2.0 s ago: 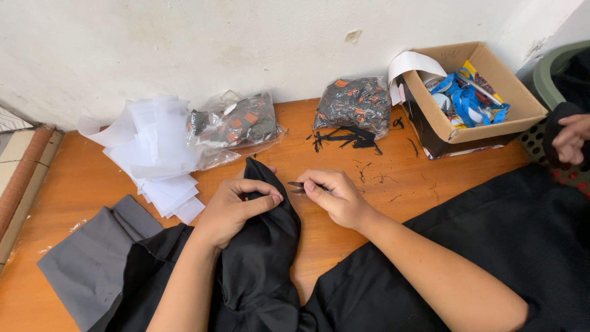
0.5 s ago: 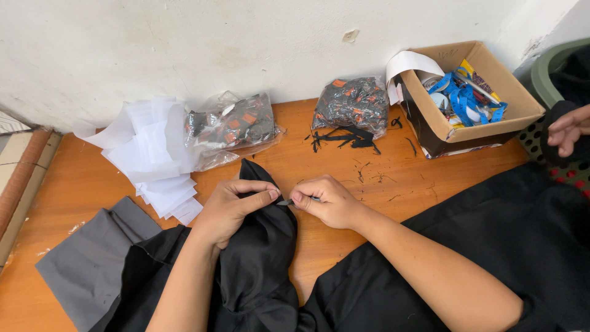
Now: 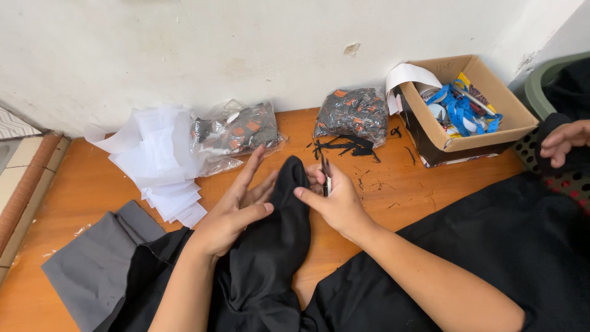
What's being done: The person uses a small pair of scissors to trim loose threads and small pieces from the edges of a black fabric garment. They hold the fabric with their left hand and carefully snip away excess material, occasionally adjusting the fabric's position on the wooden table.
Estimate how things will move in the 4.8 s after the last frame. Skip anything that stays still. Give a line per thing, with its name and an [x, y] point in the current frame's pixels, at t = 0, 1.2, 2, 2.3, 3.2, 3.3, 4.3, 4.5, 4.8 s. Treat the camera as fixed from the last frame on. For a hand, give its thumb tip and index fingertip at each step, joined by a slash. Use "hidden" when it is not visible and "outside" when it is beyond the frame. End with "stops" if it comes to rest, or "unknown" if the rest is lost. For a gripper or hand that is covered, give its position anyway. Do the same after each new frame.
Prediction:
small metal thread snips: [327, 180] [341, 168] [304, 250] [302, 279] [294, 264] [301, 256] [339, 290] [340, 288] [335, 252]
black trousers: [290, 295] [287, 296] [275, 296] [275, 296] [268, 309] [264, 317] outside outside [268, 329]
left hand: [273, 208]/[262, 146] [267, 208]/[270, 205] [274, 221]/[265, 211] [268, 205]/[260, 209] [233, 197]/[235, 200] [180, 225]/[190, 244] [185, 270]/[236, 276] [162, 292]/[226, 268] [187, 309]/[242, 288]
right hand: [297, 191]/[320, 184] [313, 190]/[335, 174] [269, 238]/[296, 241] [276, 245]/[306, 258] [270, 255]/[304, 247] [273, 251]/[305, 248] [301, 275]/[342, 277] [302, 269]/[341, 274] [302, 236]/[335, 250]

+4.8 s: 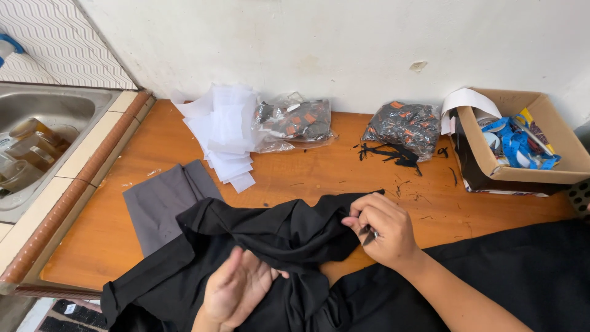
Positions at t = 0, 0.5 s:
small metal thread snips: [370, 234] [332, 264]
black trousers: [300, 281] [301, 296]
left hand: [239, 246]/[283, 244] [297, 247]/[260, 203]
right hand: [343, 214]/[370, 233] [312, 244]/[333, 260]

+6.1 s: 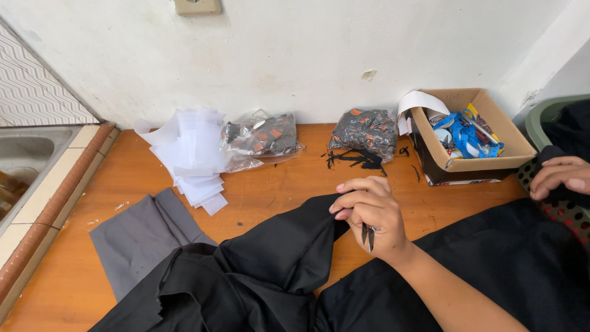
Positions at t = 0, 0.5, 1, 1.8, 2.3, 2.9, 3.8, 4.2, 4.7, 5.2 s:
small metal thread snips: [368, 234] [360, 244] [365, 220] [360, 218] [354, 221] [350, 223] [385, 176] [381, 179] [328, 230] [328, 215]
black trousers: [295, 295] [301, 293] [303, 293] [311, 299] [311, 301] [309, 300] [303, 297] [306, 300] [284, 307] [294, 303]
right hand: [333, 208]/[357, 233] [320, 230]/[352, 245] [327, 218]/[362, 226] [328, 225]/[363, 225] [321, 232]/[359, 229] [318, 233]/[352, 229] [353, 190]/[384, 190] [362, 180]/[366, 191] [304, 239]/[327, 237] [307, 221]/[328, 227]

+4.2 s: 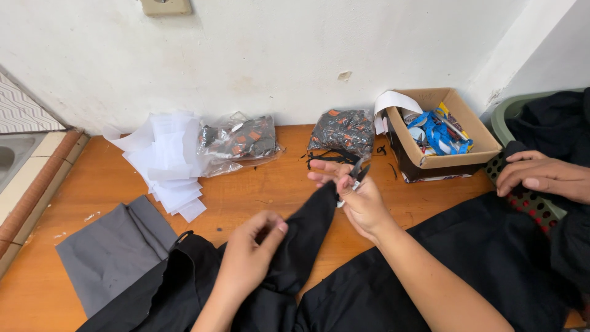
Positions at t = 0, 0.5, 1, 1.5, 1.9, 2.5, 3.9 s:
small metal thread snips: [356, 178] [306, 232] [306, 216] [318, 220] [311, 218] [304, 227] [372, 215]
black trousers: [286, 302] [265, 311] [276, 306] [269, 310] [268, 313] [267, 314] outside
left hand: [281, 228]/[278, 234] [196, 198]/[195, 195] [201, 206]/[209, 206] [234, 221]/[235, 208] [222, 220]/[226, 210] [210, 218]/[204, 204] [222, 310]/[242, 272]
right hand: [338, 180]/[342, 190] [282, 241]/[306, 237] [287, 223]/[308, 228] [289, 228]/[321, 233] [288, 223]/[319, 231] [288, 222]/[314, 238] [369, 218]/[382, 213]

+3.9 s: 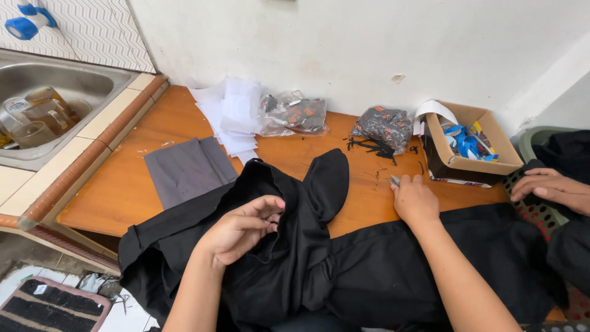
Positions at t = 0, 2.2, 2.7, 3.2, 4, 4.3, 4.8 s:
black trousers: [304, 267] [309, 271] [304, 274] [304, 273] [319, 282] [319, 293] [320, 298]
right hand: [393, 189]/[405, 187] [342, 231]/[338, 224] [317, 232]/[311, 226] [332, 225]/[323, 222] [356, 259]/[341, 254] [362, 289]/[339, 281] [327, 262]/[329, 266]

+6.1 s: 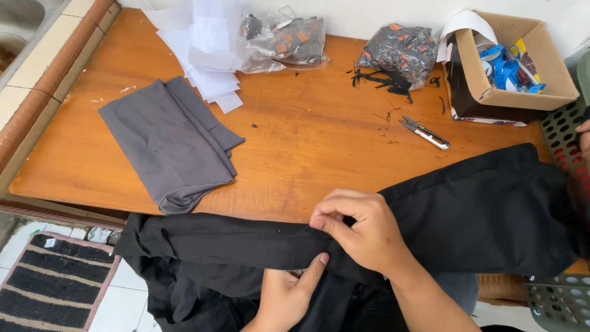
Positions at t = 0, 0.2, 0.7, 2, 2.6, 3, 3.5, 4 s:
small metal thread snips: [425, 133] [425, 133] [425, 133] [354, 228] [343, 233] [339, 234] [337, 236] [334, 236]
black trousers: [336, 266] [340, 262] [337, 262] [323, 249] [325, 251] [322, 251] [318, 252] [315, 251]
left hand: [324, 254]/[313, 224] [325, 254]/[317, 229] [319, 259]/[318, 249] [334, 253]/[319, 228] [336, 253]/[320, 226] [335, 253]/[322, 228] [331, 254]/[317, 229] [330, 252]/[315, 223]
right hand: [310, 218]/[314, 226] [336, 201]/[333, 210] [398, 146]/[391, 150] [354, 228]/[344, 229] [341, 226]/[345, 234] [336, 226]/[341, 235] [336, 223]/[341, 236] [331, 224]/[339, 236]

